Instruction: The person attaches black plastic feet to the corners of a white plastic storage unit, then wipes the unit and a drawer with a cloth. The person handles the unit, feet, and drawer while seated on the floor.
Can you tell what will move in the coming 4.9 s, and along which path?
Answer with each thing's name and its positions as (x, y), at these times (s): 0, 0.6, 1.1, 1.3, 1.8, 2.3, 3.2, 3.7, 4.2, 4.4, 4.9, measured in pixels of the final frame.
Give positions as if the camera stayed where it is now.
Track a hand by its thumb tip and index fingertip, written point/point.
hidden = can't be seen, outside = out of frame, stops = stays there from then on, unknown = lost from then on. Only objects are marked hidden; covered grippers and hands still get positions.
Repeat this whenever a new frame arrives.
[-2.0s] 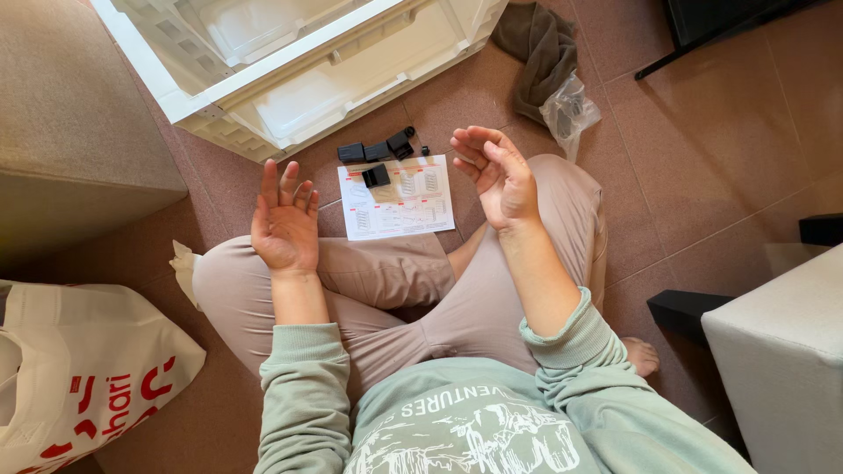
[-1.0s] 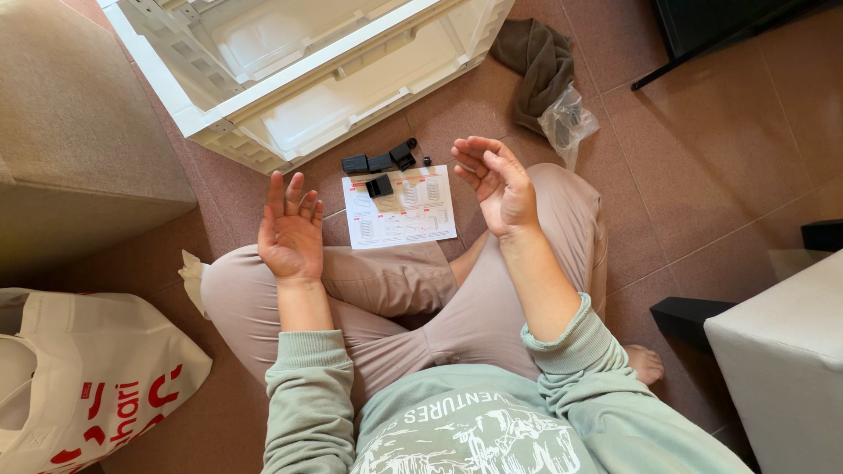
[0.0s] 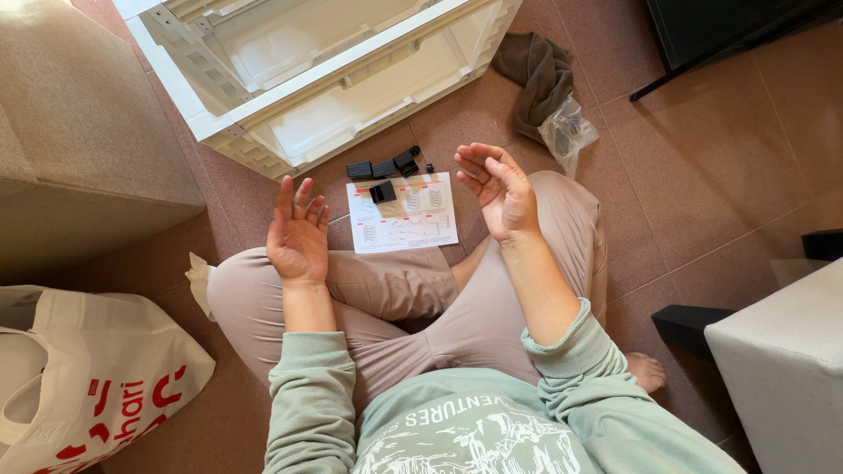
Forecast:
black plastic foot: (404, 162) (404, 162) (404, 162) (411, 163) (388, 185) (383, 186) (390, 188) (393, 193) (394, 191) (394, 189) (392, 183)
small black wheel: (429, 167) (429, 167) (430, 166) (434, 169) (416, 170) (398, 182) (402, 186) (410, 194) (410, 192) (410, 187) (410, 178)
left hand: (274, 209)/(286, 179) (386, 195)/(382, 184) (416, 179)/(407, 148) (419, 182)/(404, 154) (370, 191)/(395, 186) (366, 189)/(386, 182) (377, 187)/(385, 165) (386, 189)/(389, 164) (388, 195)/(397, 169) (388, 194)/(396, 169) (383, 188)/(393, 168)
right hand: (492, 161)/(476, 147) (437, 160)/(436, 152) (433, 184)/(434, 171) (435, 177)/(437, 170) (414, 185)/(412, 172) (401, 191)/(403, 184) (403, 195)/(405, 184) (409, 209)/(397, 186) (410, 204)/(400, 182) (409, 200)/(405, 181) (410, 187)/(415, 172)

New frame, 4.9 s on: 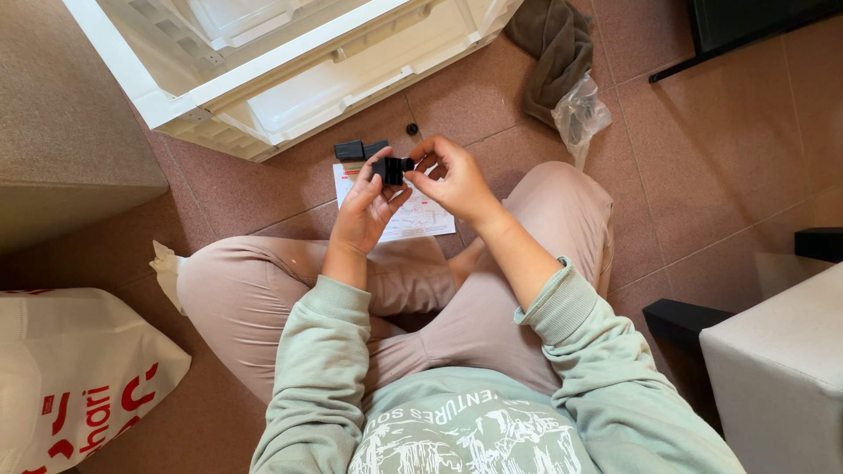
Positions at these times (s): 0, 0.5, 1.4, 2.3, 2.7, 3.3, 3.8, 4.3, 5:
black plastic foot: (389, 171) (389, 174) (371, 183) (419, 148) (428, 137) (426, 193) (428, 247) (435, 261) (422, 139)
small black wheel: (408, 165) (404, 173) (481, 82) (481, 82) (496, 70) (498, 164) (516, 446) hidden hidden
left hand: (377, 175)/(387, 150) (383, 179)/(390, 148) (357, 192)/(361, 161) (408, 149)/(416, 129) (413, 136)/(425, 109) (418, 203)/(410, 144) (419, 265)/(400, 189) (435, 292)/(415, 203) (432, 150)/(419, 115)
right hand: (408, 175)/(414, 159) (405, 182)/(410, 165) (462, 155)/(459, 151) (517, 80)/(515, 71) (476, 103)/(487, 95) (470, 220)/(472, 191) (447, 272)/(459, 262) (444, 290)/(443, 243) (443, 153)/(432, 128)

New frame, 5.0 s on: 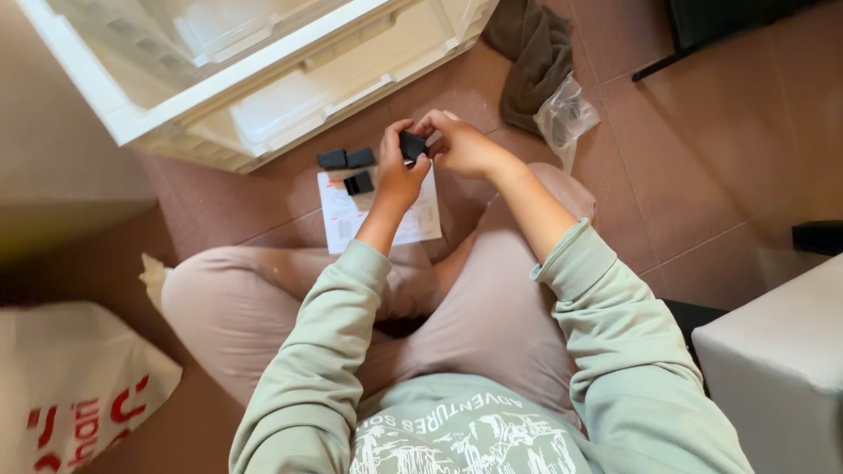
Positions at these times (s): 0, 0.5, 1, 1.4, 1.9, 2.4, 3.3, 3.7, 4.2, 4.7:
black plastic foot: (412, 146) (442, 142) (435, 145) (426, 155) hidden hidden (359, 187) (241, 176) (238, 163) (241, 159)
left hand: (422, 156)/(408, 122) (430, 153)/(438, 113) (431, 155)/(443, 113) (427, 156)/(423, 137) (427, 161)/(426, 140) (424, 166)/(425, 145) (246, 215)/(232, 201) (128, 189)/(120, 147) (169, 201)/(151, 149) (173, 208)/(153, 149)
right hand: (433, 159)/(422, 135) (434, 149)/(430, 126) (447, 143)/(431, 110) (440, 151)/(440, 141) (439, 153)/(439, 145) (433, 157)/(433, 151) (342, 216)/(346, 185) (191, 227)/(198, 191) (172, 214)/(193, 184) (171, 209)/(188, 175)

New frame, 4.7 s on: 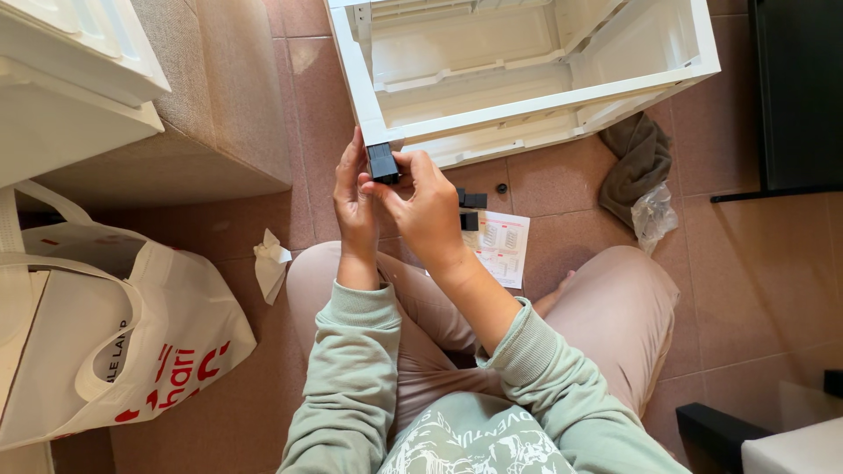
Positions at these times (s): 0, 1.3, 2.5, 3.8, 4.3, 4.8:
black plastic foot: (382, 162) (386, 161) (386, 153) (352, 150) stops
black plastic foot: (469, 221) hidden hidden (458, 219) (470, 218) (488, 223)
small black wheel: (501, 188) (501, 188) (501, 188) (491, 188) (505, 191) (533, 227)
left hand: (368, 183)/(357, 133) (389, 181)/(366, 139) (384, 164)/(371, 142) (457, 241)/(454, 210) (468, 234)/(461, 213) (480, 239)/(482, 209)
right hand: (369, 184)/(395, 161) (394, 181)/(414, 109) (404, 156)/(391, 124) (495, 203)/(494, 181) (500, 196)/(503, 185) (531, 235)/(531, 219)

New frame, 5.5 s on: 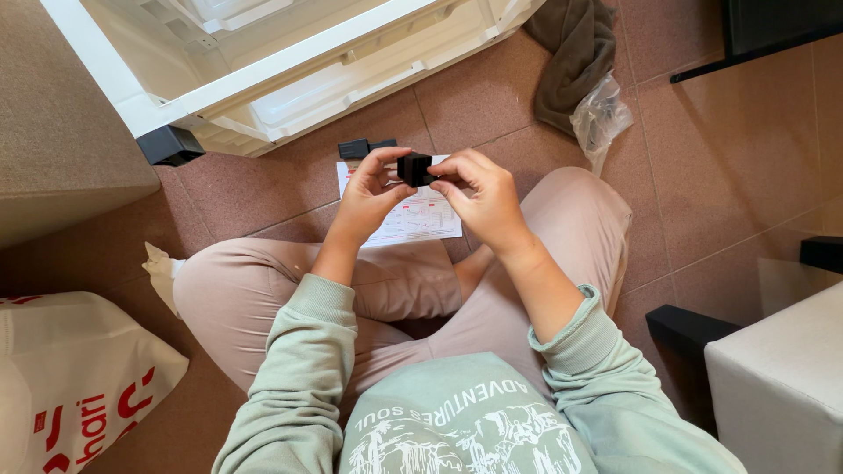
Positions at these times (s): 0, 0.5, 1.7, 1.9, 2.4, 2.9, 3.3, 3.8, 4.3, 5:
black plastic foot: (414, 169) (414, 172) (437, 135) (441, 131) (446, 136) (437, 137) (435, 136) (437, 135) (446, 125) (461, 109)
left hand: (412, 191)/(407, 153) (414, 193)/(413, 155) (437, 147)/(420, 90) (439, 145)/(434, 111) (440, 148)/(442, 127) (441, 150)/(421, 117) (440, 152)/(429, 120) (437, 150)/(432, 114) (434, 151)/(435, 118) (457, 135)/(426, 88)
right hand: (435, 185)/(436, 168) (430, 185)/(434, 162) (447, 146)/(451, 127) (446, 144)/(443, 132) (448, 144)/(442, 129) (446, 144)/(437, 131) (448, 147)/(439, 133) (449, 147)/(444, 134) (446, 153)/(440, 132) (465, 135)/(468, 113)

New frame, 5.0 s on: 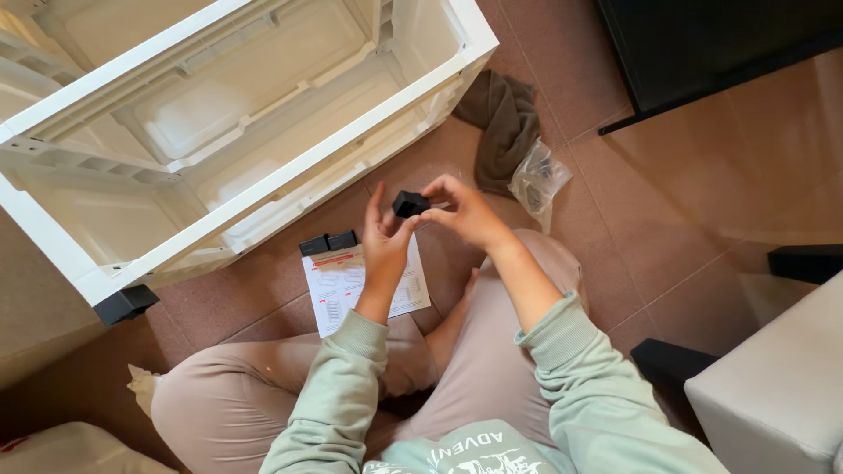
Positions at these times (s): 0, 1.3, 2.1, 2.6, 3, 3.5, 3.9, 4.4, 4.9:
black plastic foot: (410, 204) (490, 84) (493, 144) (489, 142) (475, 142) (477, 120) stops
black plastic foot: (341, 241) (341, 241) (341, 241) (341, 241) (341, 241) (341, 241) (341, 241) (363, 255) (370, 259)
white plastic storage unit: (230, 125) (230, 125) (250, 113) (244, 123) (241, 126) (250, 165) (228, 184) stops
left hand: (417, 218)/(382, 181) (437, 92)/(427, 72) (461, 160)/(444, 133) (464, 160)/(439, 132) (459, 152)/(441, 128) (476, 126)/(446, 87) (322, 252)/(325, 241) (357, 270)/(351, 245) (374, 268)/(373, 242)
right hand: (425, 215)/(424, 195) (451, 109)/(480, 82) (460, 161)/(475, 135) (453, 166)/(467, 119) (463, 152)/(460, 133) (468, 143)/(470, 129) (368, 228)/(361, 220) (377, 257)/(368, 239) (487, 202)/(494, 188)

